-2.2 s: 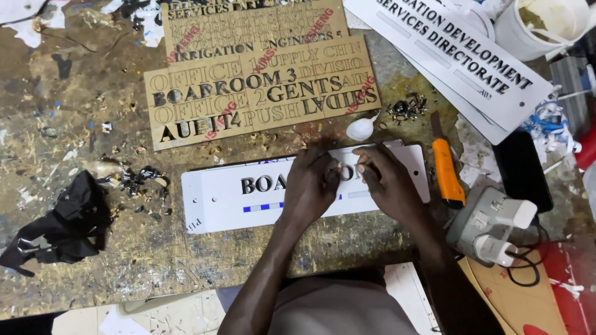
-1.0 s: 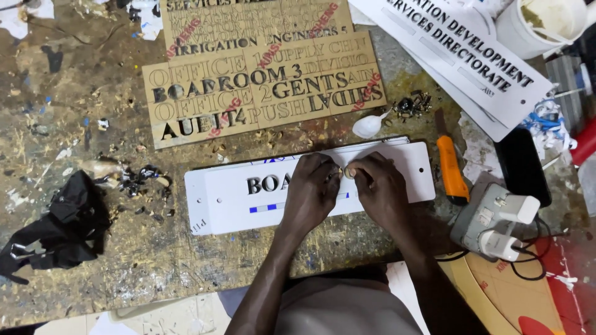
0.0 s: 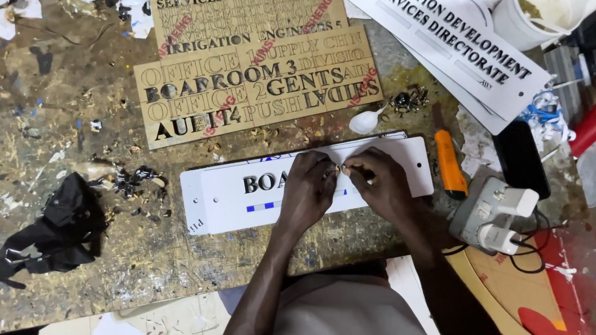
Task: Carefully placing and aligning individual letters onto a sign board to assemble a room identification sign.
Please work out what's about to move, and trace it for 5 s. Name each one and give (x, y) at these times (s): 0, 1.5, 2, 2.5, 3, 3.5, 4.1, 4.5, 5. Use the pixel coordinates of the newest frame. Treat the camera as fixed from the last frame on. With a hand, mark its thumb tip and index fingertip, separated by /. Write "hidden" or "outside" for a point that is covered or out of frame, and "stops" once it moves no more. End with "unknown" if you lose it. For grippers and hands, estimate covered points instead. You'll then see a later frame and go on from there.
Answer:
brown paper film of letter M: hidden hidden (369, 164) (361, 164) (354, 163) stops
left hand: (336, 172)/(336, 167) (277, 140)/(282, 128) (293, 145)/(297, 146) (355, 171)/(354, 161) stops
right hand: (350, 170)/(346, 164) (327, 142)/(310, 140) (372, 154)/(362, 152) (367, 168)/(365, 168) (367, 167)/(365, 167) (366, 167)/(363, 164) (364, 164)/(363, 163) (361, 166)/(365, 165) (368, 164)/(369, 166)

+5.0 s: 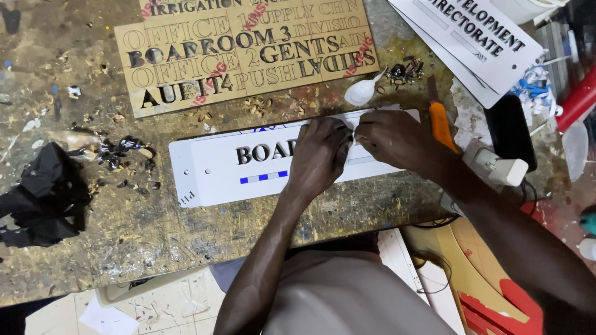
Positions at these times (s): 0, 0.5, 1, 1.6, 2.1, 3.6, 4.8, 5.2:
brown paper film of letter M: (353, 137) (352, 135) (350, 136) (354, 134) (355, 136) (366, 133) stops
left hand: (348, 145)/(349, 134) (348, 144)/(349, 134) (347, 146)/(349, 134) (350, 144)/(350, 133) (350, 143)/(350, 133) (351, 143)/(351, 132) (351, 140)/(353, 127) (360, 140)/(360, 132)
right hand: (365, 137)/(366, 139) (358, 140)/(364, 139) (355, 140)/(363, 143) (358, 141)/(361, 137) (362, 141)/(361, 139) (374, 132)/(369, 133) (373, 132)/(366, 134) (377, 136)/(369, 138)

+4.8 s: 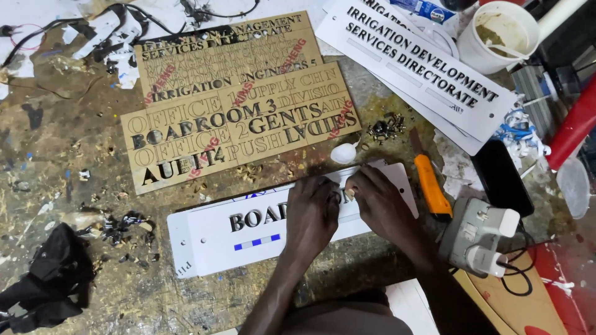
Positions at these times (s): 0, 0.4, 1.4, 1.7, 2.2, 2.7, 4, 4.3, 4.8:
brown paper film of letter M: (346, 194) (351, 194) (352, 197) (348, 194) (353, 197) (354, 194) stops
left hand: (336, 200)/(337, 187) (344, 199)/(343, 192) (341, 200)/(344, 196) (345, 201)/(345, 199) (345, 201)/(350, 196) (343, 201)/(353, 195) (351, 193)/(354, 182) (346, 190)/(354, 183) (349, 183)/(356, 175)
right hand: (356, 191)/(350, 193) (361, 195)/(353, 198) (358, 196)/(354, 197) (355, 197)/(350, 195) (361, 195)/(354, 197) (362, 193)/(355, 196) (367, 185)/(364, 187) (367, 186)/(366, 190) (373, 187)/(370, 190)

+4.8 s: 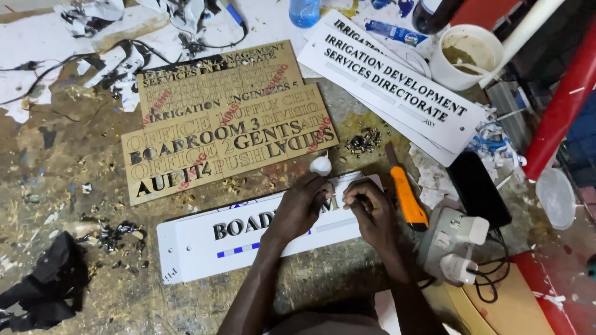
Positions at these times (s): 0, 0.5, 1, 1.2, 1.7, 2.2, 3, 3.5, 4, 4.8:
brown paper film of letter M: (334, 201) (334, 201) (334, 202) (334, 202) (317, 208) (333, 203) stops
left hand: (326, 193)/(332, 185) (328, 201)/(328, 198) (334, 210)/(332, 202) (325, 196)/(329, 196) (310, 206)/(314, 207) (248, 191)/(246, 179) (325, 204)/(330, 195) (321, 202)/(323, 197) stops
right hand: (348, 196)/(346, 199) (353, 191)/(351, 193) (350, 193)/(348, 195) (349, 192)/(348, 194) (330, 207)/(317, 201) (338, 193)/(330, 186) (338, 196)/(338, 192) (331, 191)/(331, 192) (344, 196)/(329, 193) (346, 198)/(337, 200)

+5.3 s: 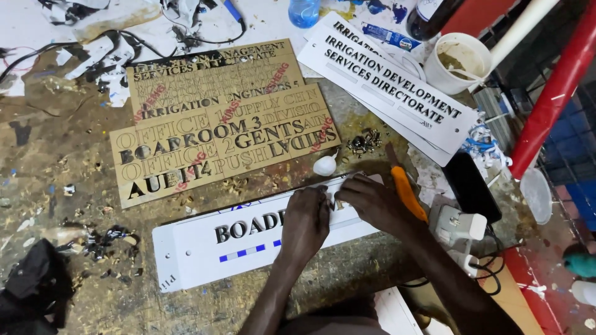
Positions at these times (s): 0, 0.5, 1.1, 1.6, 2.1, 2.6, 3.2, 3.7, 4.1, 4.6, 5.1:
left hand: (326, 200)/(327, 196) (325, 202)/(326, 194) (326, 201)/(327, 193) (326, 203)/(327, 196) (326, 201)/(327, 195) (327, 201)/(329, 193) (327, 201)/(327, 199) (328, 202)/(329, 195) (330, 207)/(333, 199) (324, 210)/(328, 209) (257, 191)/(263, 187)
right hand: (349, 201)/(337, 200) (350, 199)/(337, 202) (349, 199)/(337, 199) (336, 192)/(341, 195) (353, 202)/(344, 196) (348, 197)/(341, 200) (344, 198)/(340, 201) (356, 209)/(345, 208) (352, 208)/(352, 211) (333, 202)/(330, 203) (346, 191)/(335, 187)

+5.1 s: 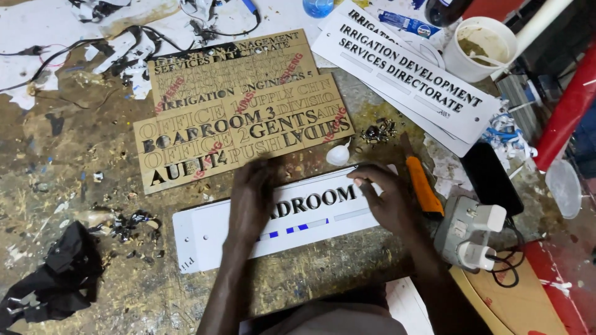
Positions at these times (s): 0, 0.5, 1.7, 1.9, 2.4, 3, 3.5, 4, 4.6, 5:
brown paper film of numeral 3: (352, 193) (352, 193) (352, 193) (352, 193) (352, 193) (352, 193) (368, 190) (369, 190) (374, 190) (380, 193)
left hand: (272, 180)/(278, 176) (342, 199)/(345, 188) (347, 198)/(347, 188) stops
right hand: (360, 181)/(348, 177) (370, 185)/(365, 184) (366, 182)/(362, 182) (363, 183)/(362, 185) (369, 184)/(368, 188) (365, 175)/(365, 181) (359, 180)/(361, 180) (375, 185)/(357, 169) (371, 189)/(367, 183) (375, 194)/(376, 195)

